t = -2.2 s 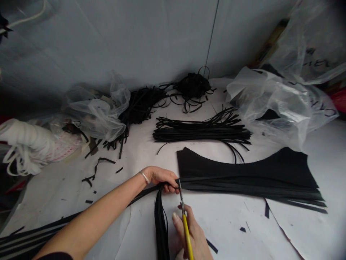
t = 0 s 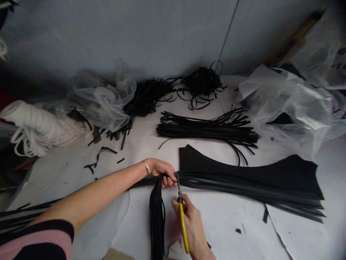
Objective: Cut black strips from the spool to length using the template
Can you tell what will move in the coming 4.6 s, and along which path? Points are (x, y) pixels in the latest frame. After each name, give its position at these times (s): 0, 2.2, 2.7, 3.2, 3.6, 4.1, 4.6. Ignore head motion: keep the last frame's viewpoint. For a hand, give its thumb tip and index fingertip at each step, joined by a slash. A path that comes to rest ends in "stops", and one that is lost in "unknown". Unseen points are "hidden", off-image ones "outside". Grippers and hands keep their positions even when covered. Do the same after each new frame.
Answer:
yellow-handled scissors: (182, 209) hidden hidden outside stops
long uncut black strip bundle: (141, 184) (160, 188) (135, 219) (138, 258) outside outside outside
left hand: (176, 182)/(175, 187) (179, 189)/(174, 192) (177, 215)/(172, 216) (198, 245)/(198, 227) outside/(196, 236) outside outside

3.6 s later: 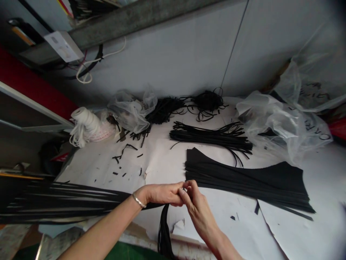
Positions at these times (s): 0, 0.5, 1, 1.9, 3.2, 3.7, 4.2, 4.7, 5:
long uncut black strip bundle: (151, 204) (141, 208) (148, 225) (191, 230) (175, 194) (164, 192) (172, 194) (195, 191) (196, 191)
left hand: (188, 208)/(196, 194) (179, 212)/(188, 201) (191, 237)/(189, 234) (230, 252)/(230, 250) (196, 198)/(191, 199) (191, 195)/(184, 195) (190, 192)/(187, 196) (191, 194)/(190, 194) (191, 194)/(189, 192)
right hand: (181, 189)/(183, 191) (178, 189)/(181, 195) (226, 211)/(228, 220) outside (315, 209)/(319, 218) (307, 213)/(311, 213) (305, 202)/(313, 212) (317, 207)/(317, 215) (322, 207)/(323, 216)

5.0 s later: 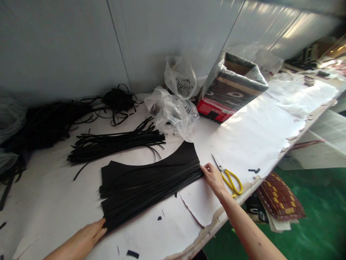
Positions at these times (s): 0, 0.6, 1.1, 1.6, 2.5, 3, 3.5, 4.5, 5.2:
yellow-handled scissors: (228, 177) (228, 177) (224, 175) (198, 196) (120, 259) (120, 257) (124, 257) (236, 179) (236, 179)
long uncut black strip bundle: (108, 225) (109, 225) outside outside outside outside outside (102, 238) (106, 235)
left hand: (105, 232)/(109, 226) (105, 230)/(106, 221) (105, 230)/(106, 233) (100, 234)/(98, 239) (97, 246)/(89, 248) (84, 254)/outside (94, 242)/(98, 239) unknown
right hand: (201, 166)/(204, 171) (210, 166)/(207, 170) (224, 182)/(226, 168) unknown

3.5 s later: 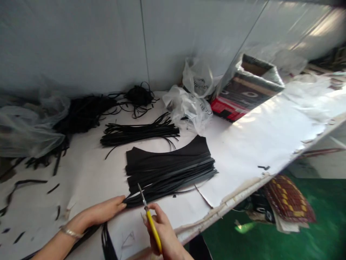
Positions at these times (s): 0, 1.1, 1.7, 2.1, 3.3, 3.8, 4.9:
yellow-handled scissors: (149, 217) (246, 174) (246, 174) (246, 174) (246, 174) (246, 174) (244, 170)
long uncut black strip bundle: (95, 228) (134, 201) (137, 198) (136, 199) (130, 205) (137, 200) (107, 234)
right hand: (143, 215)/(145, 211) (214, 167)/(216, 166) (216, 167)/(214, 165) (218, 167)/(214, 165) (216, 164)/(214, 164) (218, 164)/(216, 164) (237, 173)/(238, 167)

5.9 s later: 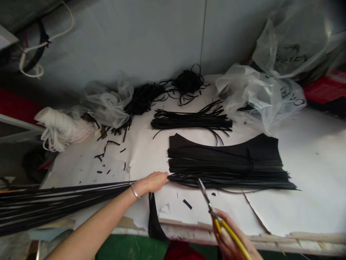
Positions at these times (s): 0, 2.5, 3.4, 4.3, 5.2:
yellow-handled scissors: (219, 220) (167, 199) (167, 196) (165, 192) (285, 203)
long uncut black strip bundle: (127, 188) (133, 183) (136, 182) (136, 181) (146, 184)
left hand: (169, 180)/(167, 182) (165, 180)/(161, 182) (166, 179)/(161, 181) (165, 178)/(159, 178) (169, 184)/(164, 184)
right hand: (223, 228)/(214, 213) (161, 191)/(165, 195) (163, 189)/(166, 195) (163, 186)/(165, 190) (267, 195)/(264, 183)

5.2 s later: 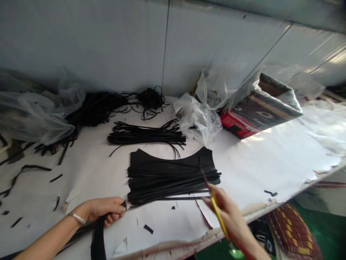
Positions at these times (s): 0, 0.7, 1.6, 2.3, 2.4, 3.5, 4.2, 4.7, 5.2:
yellow-handled scissors: (214, 202) hidden (239, 185) (239, 185) (239, 185) (239, 185) (239, 185) (239, 185) hidden
long uncut black strip bundle: (92, 225) (89, 232) (84, 237) (79, 241) (80, 240) (83, 235) (86, 234) (80, 237) (66, 247)
bunch of cut black strips: (173, 186) (173, 186) (179, 188) (174, 184) (169, 173) (144, 119) (152, 132) stops
single black strip: (181, 199) (181, 199) (181, 199) (181, 199) (181, 199) (181, 199) (181, 199) (169, 196) (170, 134)
left hand: (125, 214)/(119, 215) (126, 213)/(121, 216) (125, 212)/(119, 216) (121, 215)/(115, 216) (120, 215)/(114, 216) (119, 214)/(117, 217) (121, 210)/(119, 215) (122, 209)/(118, 215) (116, 211)/(112, 218)

